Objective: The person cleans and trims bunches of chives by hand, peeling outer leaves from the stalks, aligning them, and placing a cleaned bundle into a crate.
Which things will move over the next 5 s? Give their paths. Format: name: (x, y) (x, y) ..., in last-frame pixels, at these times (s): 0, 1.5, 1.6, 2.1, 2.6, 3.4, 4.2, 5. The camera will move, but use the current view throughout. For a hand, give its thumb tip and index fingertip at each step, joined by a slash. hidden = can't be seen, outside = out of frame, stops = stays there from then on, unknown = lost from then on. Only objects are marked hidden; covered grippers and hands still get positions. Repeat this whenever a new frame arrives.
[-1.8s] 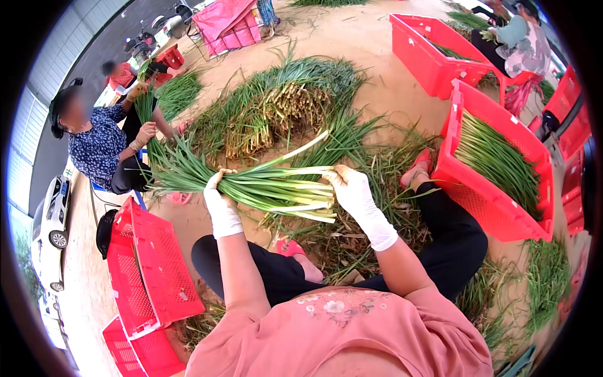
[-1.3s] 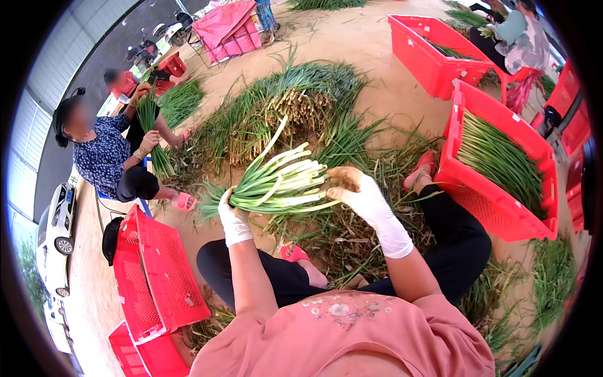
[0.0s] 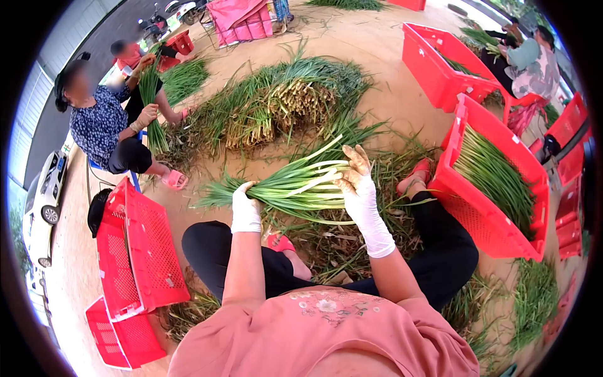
bunch of green chives with peeled white stalks: (270, 191) (268, 146) (280, 149) (313, 166) (327, 169) (340, 179) (363, 170) (331, 177)
left hand: (250, 182)/(253, 182) (283, 177)/(284, 160) (293, 182)/(296, 162) (314, 199)/(319, 185) (323, 210)/(331, 188) (334, 214)/(342, 199) (356, 207)/(368, 186) (322, 212)/(335, 192)
right hand: (337, 181)/(336, 176) (360, 150)/(356, 142) (346, 142)/(345, 126) (398, 129)/(398, 132) (401, 134)/(395, 133) (386, 135)/(392, 125) (427, 138)/(431, 138) (406, 146)/(398, 142)

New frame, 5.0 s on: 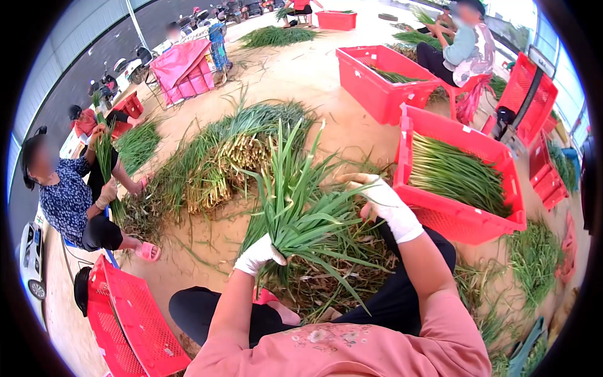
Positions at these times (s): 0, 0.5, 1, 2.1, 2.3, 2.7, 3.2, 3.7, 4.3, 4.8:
bunch of green chives with peeled white stalks: (287, 231) (299, 227) (312, 229) (315, 230) (313, 228) (309, 229) (308, 229) (282, 228) (295, 237) (293, 236)
left hand: (288, 266)/(295, 244) (300, 260)/(307, 242) (305, 254)/(309, 242) (303, 256)/(308, 243) (301, 254)/(306, 240) (297, 246)/(300, 236) (297, 242)/(297, 234) (279, 237)/(278, 226) (287, 243)/(289, 231) (280, 245)/(281, 230)
right hand: (351, 184)/(343, 181) (394, 169)/(398, 164) (366, 191)/(365, 188) (375, 184)/(379, 180) (377, 182)/(380, 176) (383, 184)/(386, 182) (355, 194)/(352, 192) (378, 186)/(379, 179) (387, 184)/(382, 189) (358, 212)/(359, 211)

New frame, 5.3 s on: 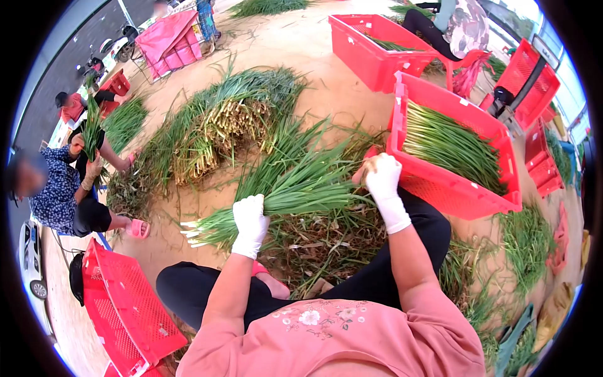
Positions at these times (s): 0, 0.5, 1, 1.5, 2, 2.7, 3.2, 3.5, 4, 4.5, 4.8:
bunch of green chives with peeled white stalks: (274, 203) (278, 208) (275, 200) (283, 159) (278, 189) (276, 190) (288, 193) (284, 191) (290, 194) (292, 196) (296, 196)
left hand: (262, 212)/(262, 198) (267, 216)/(269, 190) (263, 209)/(261, 175) (299, 178)/(259, 164) (287, 208)/(294, 193) (287, 210)/(289, 192) (302, 221)/(304, 202) (296, 218)/(297, 202) (300, 222)/(301, 207) stops
right hand: (364, 164)/(364, 164) (360, 149)/(355, 152) (330, 182)/(338, 176) (279, 205)/(281, 193) (294, 224)/(279, 220) (291, 221)/(289, 216) (298, 158)/(301, 142) (345, 140)/(342, 146) (317, 157)/(319, 148) (321, 167)/(321, 163) (332, 153)/(328, 151)

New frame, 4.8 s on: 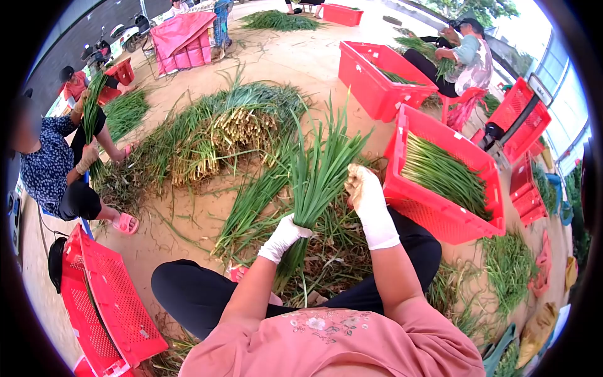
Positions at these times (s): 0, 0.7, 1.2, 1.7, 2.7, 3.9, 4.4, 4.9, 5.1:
left hand: (312, 235)/(313, 222) (316, 237)/(317, 225) (315, 236)/(318, 221) (314, 237)/(316, 225) (290, 225)/(304, 198) (297, 227)/(316, 205) (295, 222)/(301, 204) (308, 231)/(309, 219) (312, 236)/(312, 222)
right hand: (350, 170)/(345, 168) (337, 166)/(338, 165) (352, 178)/(355, 171) (344, 187)/(346, 183) (369, 155)/(370, 155) (349, 163)/(354, 152) (420, 155)/(417, 159) (357, 180)/(357, 166) (333, 183)/(335, 173)

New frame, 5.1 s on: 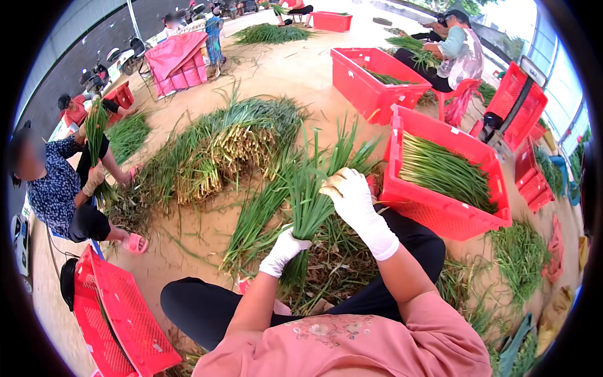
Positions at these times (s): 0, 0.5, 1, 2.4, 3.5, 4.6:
bunch of green chives with peeled white stalks: (305, 219) (308, 221) (315, 223) (323, 184) (300, 219) (302, 220)
left hand: (312, 245)/(311, 231) (310, 246)/(310, 233) (309, 249)/(309, 236) (289, 217)/(286, 199) (304, 260)/(309, 256) (306, 261)/(310, 257)
right hand: (325, 193)/(325, 183) (328, 195)/(330, 192) (389, 143)/(383, 141) (321, 172)/(310, 166) (306, 253)/(306, 252) (326, 238)/(331, 235)

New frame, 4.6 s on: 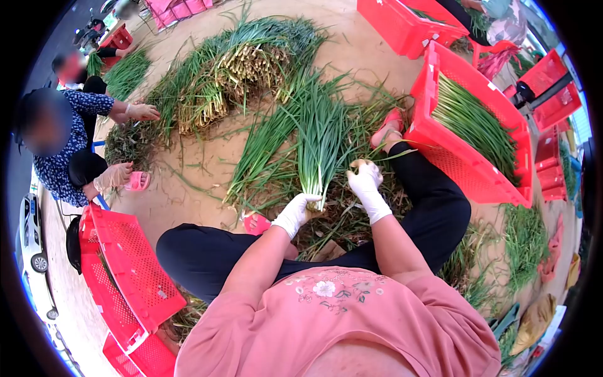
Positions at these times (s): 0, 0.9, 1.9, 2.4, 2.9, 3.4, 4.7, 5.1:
bunch of green chives with peeled white stalks: (318, 151) (325, 151) (330, 156) (343, 152) (318, 142) (294, 151) (312, 141) (354, 126)
left hand: (319, 198)/(323, 194) (328, 195)/(327, 186) (331, 199)/(333, 196) (340, 213)/(322, 187) (318, 172)/(322, 168) (311, 169)/(313, 167) (329, 178)/(325, 161) (341, 198)/(317, 150)
right hand: (344, 174)/(350, 171) (329, 176)/(322, 183) (333, 184)/(325, 189) (325, 186)/(323, 187) (320, 197)/(322, 183) (315, 225)/(328, 186) (316, 164)/(313, 155) (324, 169)/(321, 158)

